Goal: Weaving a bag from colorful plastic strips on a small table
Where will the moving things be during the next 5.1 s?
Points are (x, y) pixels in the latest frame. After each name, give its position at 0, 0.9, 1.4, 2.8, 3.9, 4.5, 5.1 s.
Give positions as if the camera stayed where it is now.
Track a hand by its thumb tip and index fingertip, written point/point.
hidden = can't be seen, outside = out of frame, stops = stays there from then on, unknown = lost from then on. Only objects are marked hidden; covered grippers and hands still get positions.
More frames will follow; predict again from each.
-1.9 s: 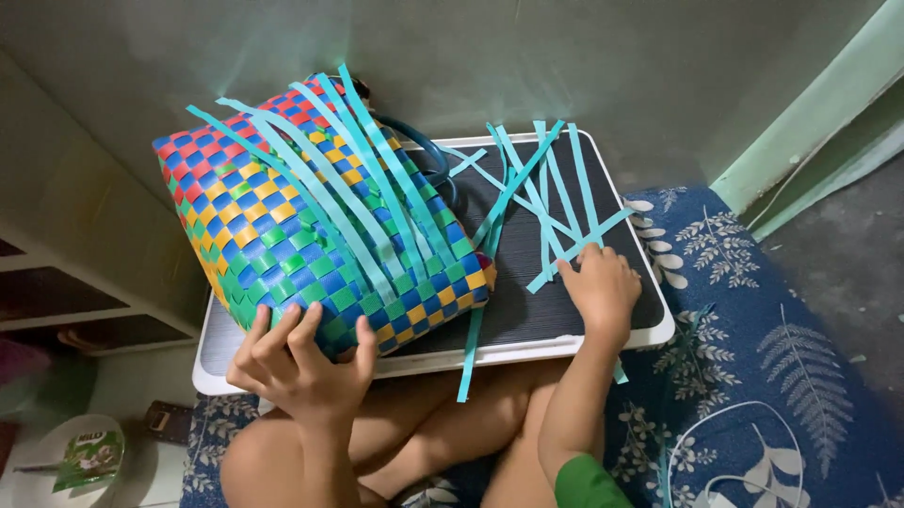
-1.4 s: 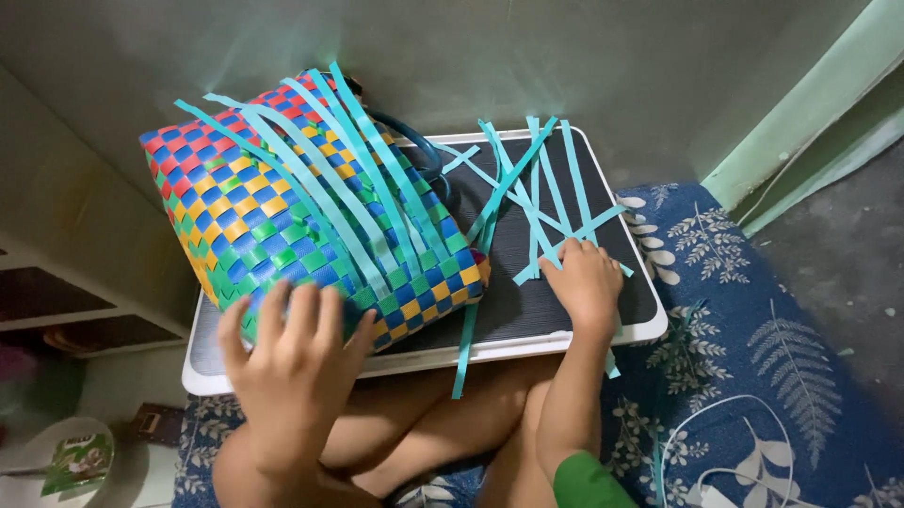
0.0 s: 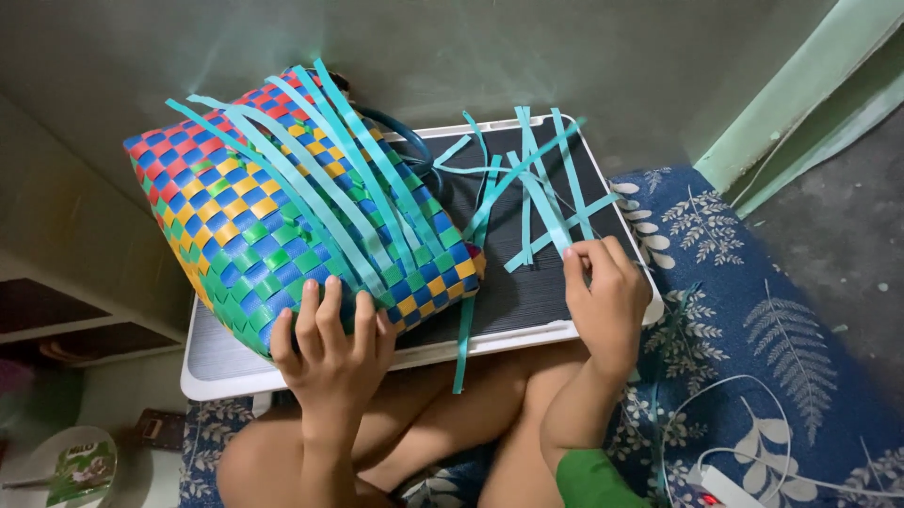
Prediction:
light blue plastic strip: (564, 244) (436, 308) (378, 355) (406, 402) (427, 428) (440, 413) (434, 421)
left hand: (373, 309)/(361, 301) (384, 318)/(370, 343) (385, 345)/(365, 323) (403, 361)/(399, 346) (384, 365)/(388, 343) (322, 337)/(301, 315) (322, 338)/(301, 307)
right hand: (572, 251)/(572, 260) (471, 346)/(472, 307) (518, 477)/(502, 491) outside/(524, 500) (389, 398)/(382, 387) (396, 382)/(394, 375) (377, 384)/(372, 378)

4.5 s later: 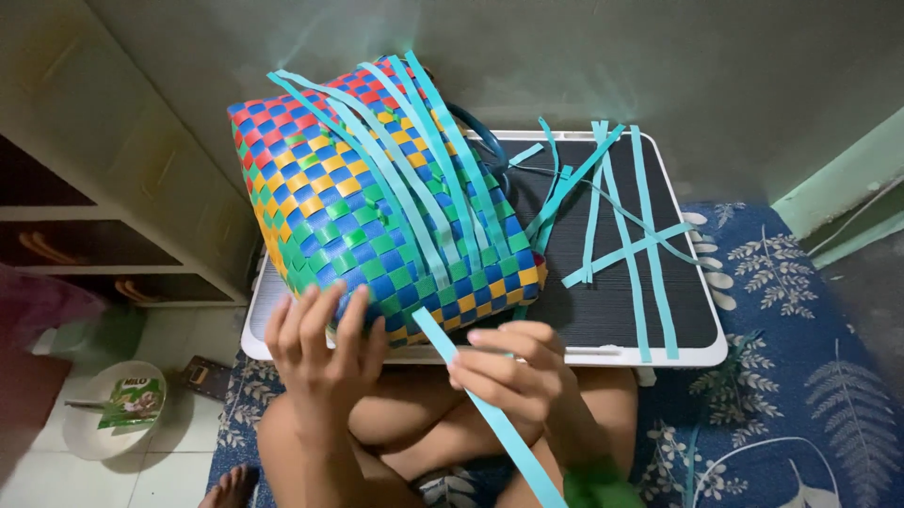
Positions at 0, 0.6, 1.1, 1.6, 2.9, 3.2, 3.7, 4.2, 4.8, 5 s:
light blue plastic strip: (490, 412) (482, 418) (469, 413) (465, 421) (452, 398) (447, 399) (453, 388) (439, 375) stops
left hand: (380, 315)/(364, 291) (378, 316)/(364, 282) (374, 312)/(361, 286) (375, 312)/(361, 287) (362, 306)/(350, 294) stops
right hand: (449, 372)/(449, 365) (430, 371)/(424, 364) (422, 350)/(419, 347) (426, 377)/(420, 371) (407, 336)/(411, 333) (420, 344)/(418, 337) (421, 328)/(416, 326) (433, 337)/(431, 349) (439, 346)/(444, 350) (434, 354)/(425, 348)

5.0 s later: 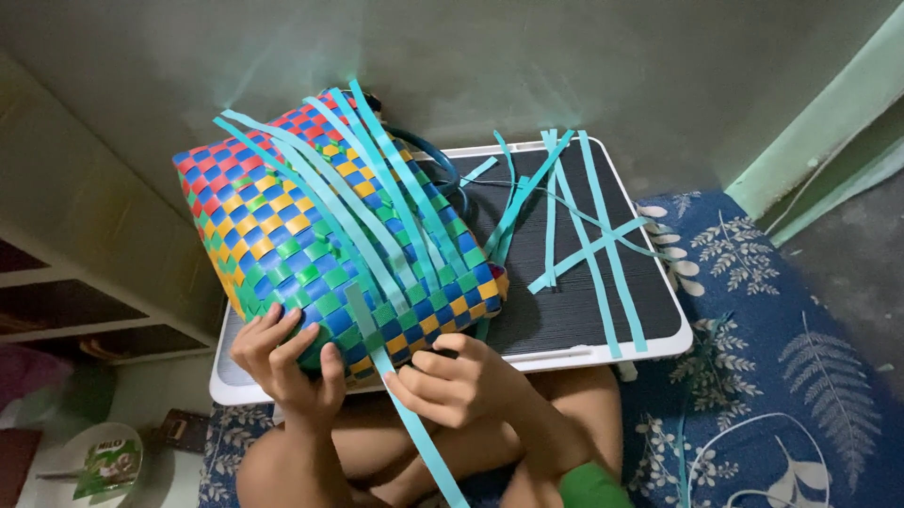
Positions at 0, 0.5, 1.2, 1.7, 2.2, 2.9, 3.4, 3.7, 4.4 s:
multicolored woven bag: (335, 238) (330, 237) (315, 235) (313, 232) (322, 233) (319, 229) (308, 225) (285, 212) (261, 213)
light blue plastic strip: (400, 401) (400, 384) (381, 391) (374, 379) (394, 377) (372, 350) (375, 346) (355, 341) (337, 350)
left hand: (325, 344)/(316, 330) (324, 345)/(316, 332) (322, 344)/(313, 331) (327, 349)/(317, 332) (329, 348)/(320, 331) (329, 343)/(320, 327) (318, 347)/(331, 340) (285, 339)/(299, 321) (310, 329)/(283, 293)
right hand: (398, 382)/(389, 377) (398, 368)/(387, 366) (387, 434)/(387, 419) (378, 381)/(374, 382) (388, 373)/(391, 378) (377, 391)/(376, 382) (389, 396)/(374, 377) (387, 386)/(355, 375) (352, 380)/(357, 374)

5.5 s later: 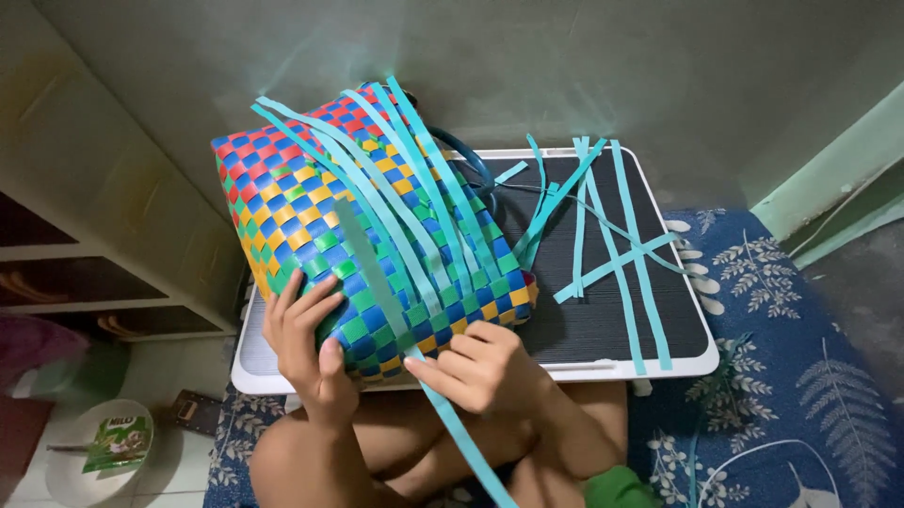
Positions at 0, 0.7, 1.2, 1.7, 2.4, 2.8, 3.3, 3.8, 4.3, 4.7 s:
light blue plastic strip: (412, 356) (402, 326) (399, 320) (393, 309) (395, 308) (375, 294) (374, 286) (370, 284) (351, 244) (363, 257)
right hand: (418, 365)/(409, 357) (417, 363)/(422, 363) (420, 370)/(418, 366) (408, 379)/(422, 370) (452, 398)/(439, 382) (421, 355)/(421, 354) (440, 369)/(417, 354) (441, 373)/(432, 363) stops

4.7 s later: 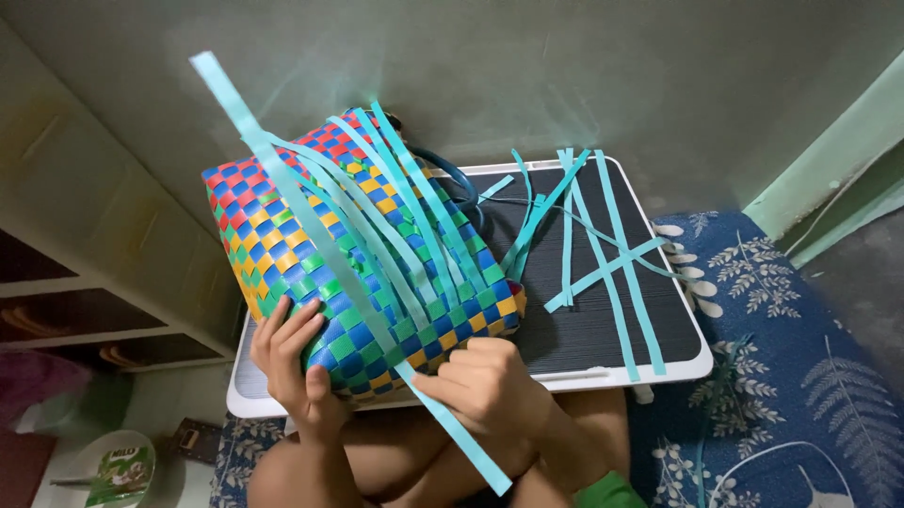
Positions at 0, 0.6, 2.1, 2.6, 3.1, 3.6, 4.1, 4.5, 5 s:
light blue plastic strip: (343, 275) (325, 254) (328, 273) (330, 266) (319, 269) (315, 266) (318, 258) (320, 250) (321, 247)
right hand: (420, 388)/(417, 382) (428, 384)/(419, 383) (393, 376)/(406, 364) (420, 377)/(411, 375) (414, 390)/(405, 366) (424, 368)/(413, 370) (405, 361)/(416, 350) (403, 355)/(412, 358) (401, 360)/(413, 360)

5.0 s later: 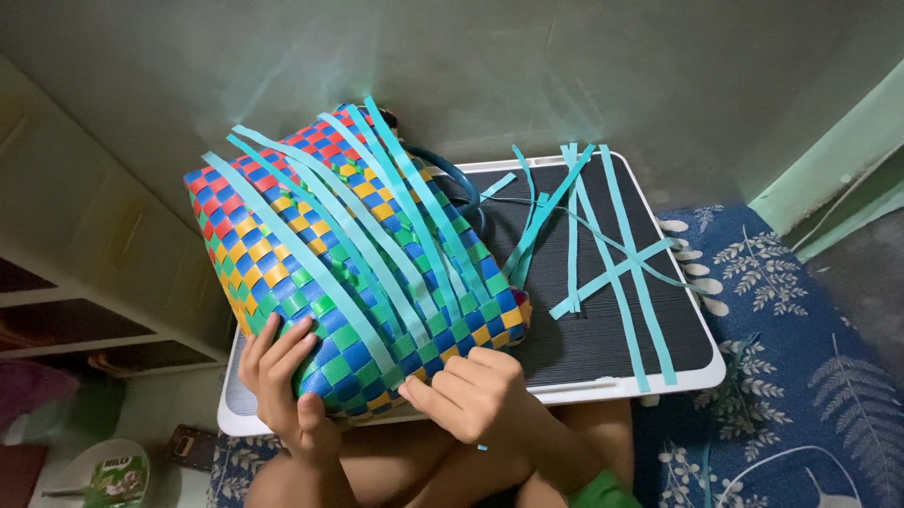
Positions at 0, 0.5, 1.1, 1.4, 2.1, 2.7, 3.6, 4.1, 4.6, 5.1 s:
light blue plastic strip: (572, 229) (572, 229) (572, 229) (572, 229) (572, 229) (572, 229) (550, 242) (570, 236) (512, 297) (461, 359)
left hand: (300, 396)/(315, 341) (300, 395)/(313, 341) (303, 384)/(314, 341) (300, 385)/(309, 340) (296, 385)/(306, 342) (296, 388)/(307, 343) (299, 388)/(312, 340) (298, 394)/(311, 341) (300, 395)/(313, 341) (321, 396)/(289, 368)
right hand: (399, 384)/(413, 382) (398, 387)/(405, 383) (393, 378)/(407, 376) (395, 380)/(416, 375) (392, 379)/(425, 389) (546, 283)/(565, 269) (579, 288)/(578, 282) (619, 294)/(625, 297) (588, 472)/(564, 500) (550, 493)/(531, 504)

